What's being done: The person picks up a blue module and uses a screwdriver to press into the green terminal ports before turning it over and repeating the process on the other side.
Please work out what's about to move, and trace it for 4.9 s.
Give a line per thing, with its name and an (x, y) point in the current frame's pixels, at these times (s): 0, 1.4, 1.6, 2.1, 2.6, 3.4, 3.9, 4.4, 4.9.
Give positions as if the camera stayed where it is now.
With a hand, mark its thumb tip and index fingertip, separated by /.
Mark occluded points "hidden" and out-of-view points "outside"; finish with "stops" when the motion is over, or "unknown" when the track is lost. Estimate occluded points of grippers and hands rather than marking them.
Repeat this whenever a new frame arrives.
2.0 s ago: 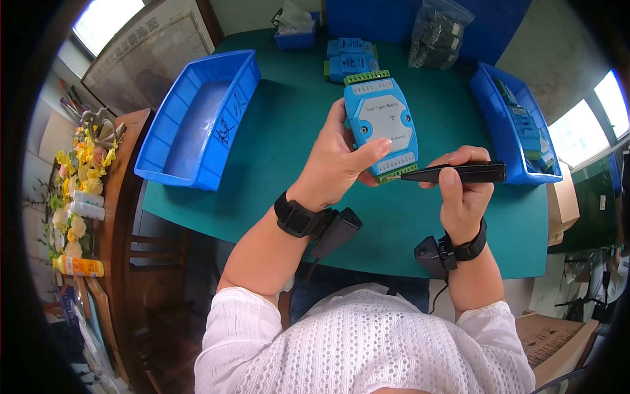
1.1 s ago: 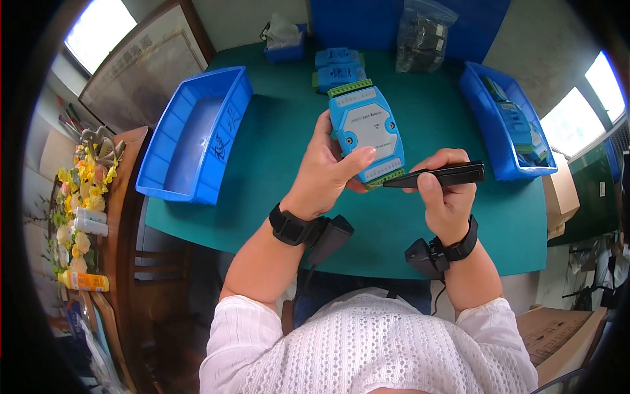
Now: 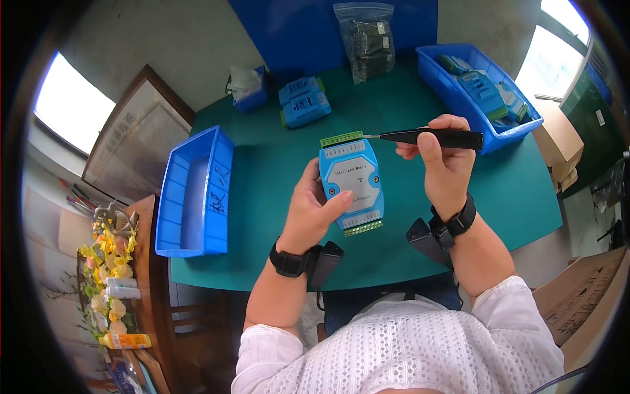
black screwdriver: (429, 138) (425, 141) (424, 141) (422, 144) (422, 144) (423, 148) stops
left hand: (352, 192)/(339, 157) (358, 197)/(342, 156) (359, 198)/(342, 156) (359, 198)/(343, 155) (360, 197)/(342, 154) stops
right hand: (421, 138)/(430, 122) (413, 143)/(423, 126) (412, 143)/(422, 127) (410, 146)/(421, 129) (409, 146)/(420, 129) (410, 150)/(421, 133) stops

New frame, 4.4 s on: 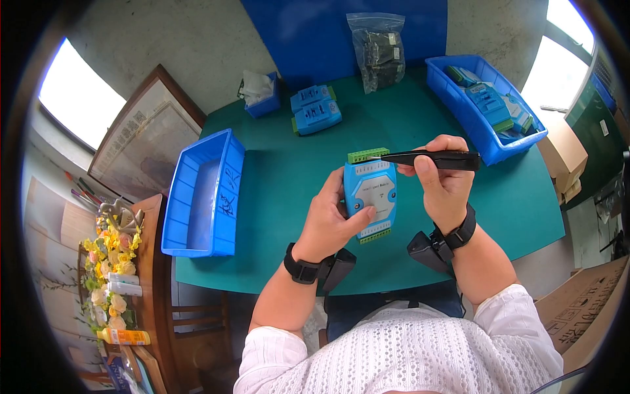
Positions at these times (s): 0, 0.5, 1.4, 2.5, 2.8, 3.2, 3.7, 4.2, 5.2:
blue module with green terminals: (371, 195) (371, 196) (372, 196) (372, 184) (372, 184) (370, 183) (366, 181) stops
black screwdriver: (429, 160) (430, 162) (427, 164) (456, 169) (458, 170) (445, 197) (437, 207) stops
left hand: (374, 210)/(359, 169) (373, 208)/(357, 169) (376, 209)/(359, 170) (354, 201)/(365, 174) (355, 200)/(364, 173) (355, 199)/(364, 172) (356, 196)/(357, 172) (351, 195)/(359, 171) (348, 195)/(355, 171)
right hand: (416, 162)/(427, 144) (417, 163)/(428, 147) (415, 167)/(426, 149) (463, 166)/(458, 150) (467, 166)/(462, 150) (433, 212)/(449, 181) (416, 230)/(438, 195) (406, 233)/(429, 198) (411, 226)/(436, 193)

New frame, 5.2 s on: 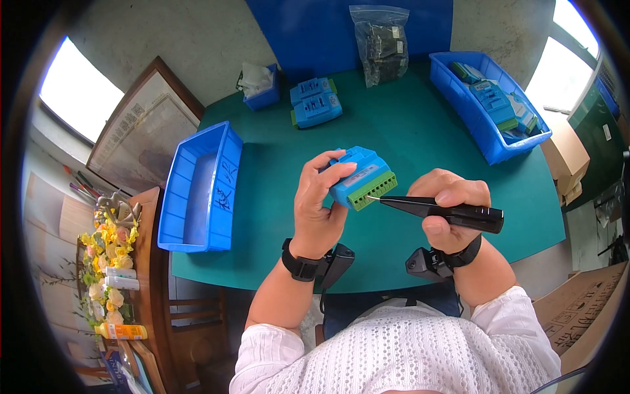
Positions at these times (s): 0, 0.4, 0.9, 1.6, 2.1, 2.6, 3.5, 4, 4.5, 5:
blue module with green terminals: (362, 176) (361, 176) (359, 175) (358, 175) (357, 175) (354, 174) (350, 173) (352, 172) (327, 158) (330, 160)
black screwdriver: (440, 210) (447, 207) (447, 206) (449, 203) (452, 199) (454, 197) (459, 189) (457, 185) (445, 155) (427, 167)
left hand: (347, 192)/(355, 167) (345, 190)/(353, 166) (342, 191)/(350, 165) (350, 190)/(346, 166) (345, 188)/(348, 164) (345, 188)/(344, 163) (347, 185)/(339, 159) (345, 184)/(340, 159) (295, 156)/(325, 147) (290, 154)/(327, 153)
right hand: (413, 228)/(440, 194) (422, 225)/(448, 194) (423, 222)/(448, 194) (425, 217)/(450, 188) (428, 214)/(452, 185) (430, 208)/(457, 184) (439, 197)/(466, 173) (438, 191)/(463, 169) (455, 152)/(453, 136) (428, 177)/(437, 151)

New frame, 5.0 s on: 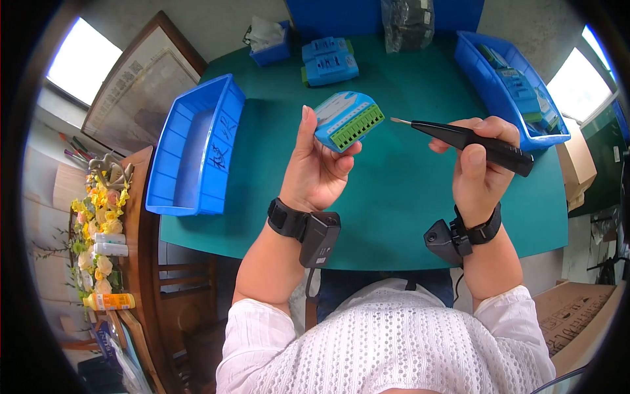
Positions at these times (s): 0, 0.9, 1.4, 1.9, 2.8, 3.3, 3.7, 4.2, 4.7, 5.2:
black screwdriver: (469, 141) (459, 144) (455, 146) (453, 149) (448, 155) (447, 157) (444, 161) (440, 161) (435, 165) (468, 148)
left hand: (302, 107)/(344, 112) (306, 107)/(346, 113) (308, 106)/(345, 112) (309, 107)/(345, 112) (308, 107)/(345, 112) (309, 107)/(346, 112) (311, 107)/(345, 112) (311, 108)/(347, 112) (312, 108)/(344, 112) (311, 110)/(329, 103)
right hand: (470, 151)/(479, 125) (447, 150)/(466, 125) (443, 152)/(462, 126) unknown

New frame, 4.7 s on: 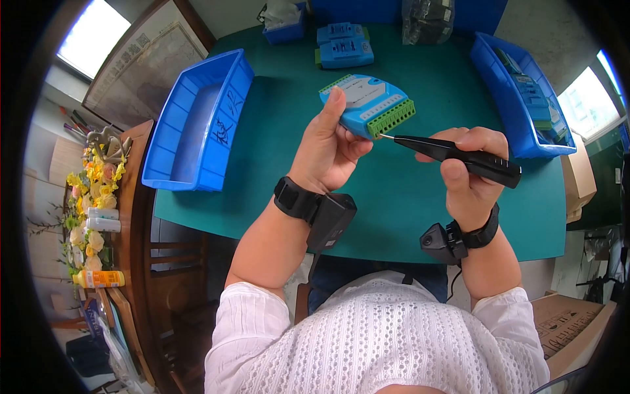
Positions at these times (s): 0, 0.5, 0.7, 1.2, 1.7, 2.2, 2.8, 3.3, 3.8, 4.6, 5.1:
blue module with green terminals: (368, 104) (358, 95) (350, 87) (368, 96) (372, 99) (375, 100) (374, 101) (366, 97) (370, 99) (379, 110) (380, 103)
black screwdriver: (456, 156) (488, 143) (490, 137) (453, 122) (457, 122) (457, 121) (451, 133) (445, 131) (450, 121) (462, 137) (457, 135)
left hand: (330, 86)/(361, 95) (329, 88)/(346, 84) (337, 92)/(336, 79) (372, 112)/(351, 82) (374, 114)/(360, 87) (371, 108)/(369, 92) (365, 105)/(370, 95) (367, 106)/(361, 90) (382, 120)/(358, 91) (360, 120)/(358, 82) (370, 136)/(350, 61)
right hand: (438, 165)/(463, 139) (506, 143)/(496, 127) (508, 119)/(488, 111) (416, 128)/(418, 118) (416, 133)/(422, 124) (417, 131)/(426, 117) (401, 148)/(429, 97) (403, 145)/(424, 96) (410, 136)/(422, 122) (425, 131)/(441, 113) (430, 130)/(441, 114)

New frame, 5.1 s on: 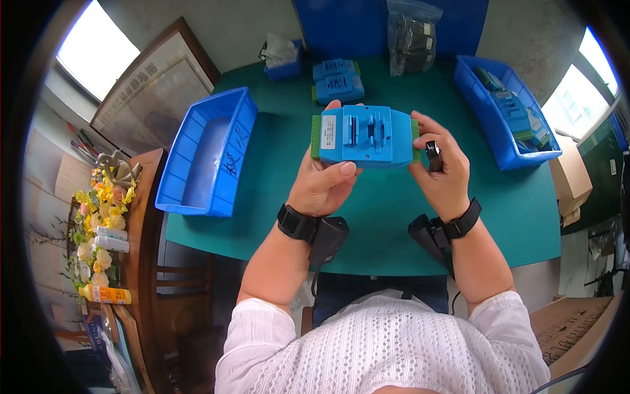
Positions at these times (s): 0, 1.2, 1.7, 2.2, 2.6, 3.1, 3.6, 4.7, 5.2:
blue module with green terminals: (365, 136) (351, 137) (350, 129) (342, 107) (342, 102) (347, 99) (354, 112) (502, 78) (512, 83)
black screwdriver: (433, 157) (450, 130) (474, 130) (482, 133) (494, 136) (493, 137) (491, 137) (555, 161) (552, 158)
left hand: (355, 165)/(339, 102) (352, 152)/(322, 123) (344, 149)/(317, 120) (334, 123)/(312, 96) (333, 117)/(313, 92) (341, 117)/(322, 83) (339, 130)/(335, 95) (499, 89)/(489, 62) (495, 77)/(493, 59)
right hand: (410, 155)/(417, 141) (439, 130)/(437, 122) (460, 119)/(455, 116) (470, 118)/(462, 117) (485, 118)/(472, 117) (492, 117)/(478, 117) (491, 117)/(477, 118) (567, 151)/(559, 142) (565, 145)/(556, 137)

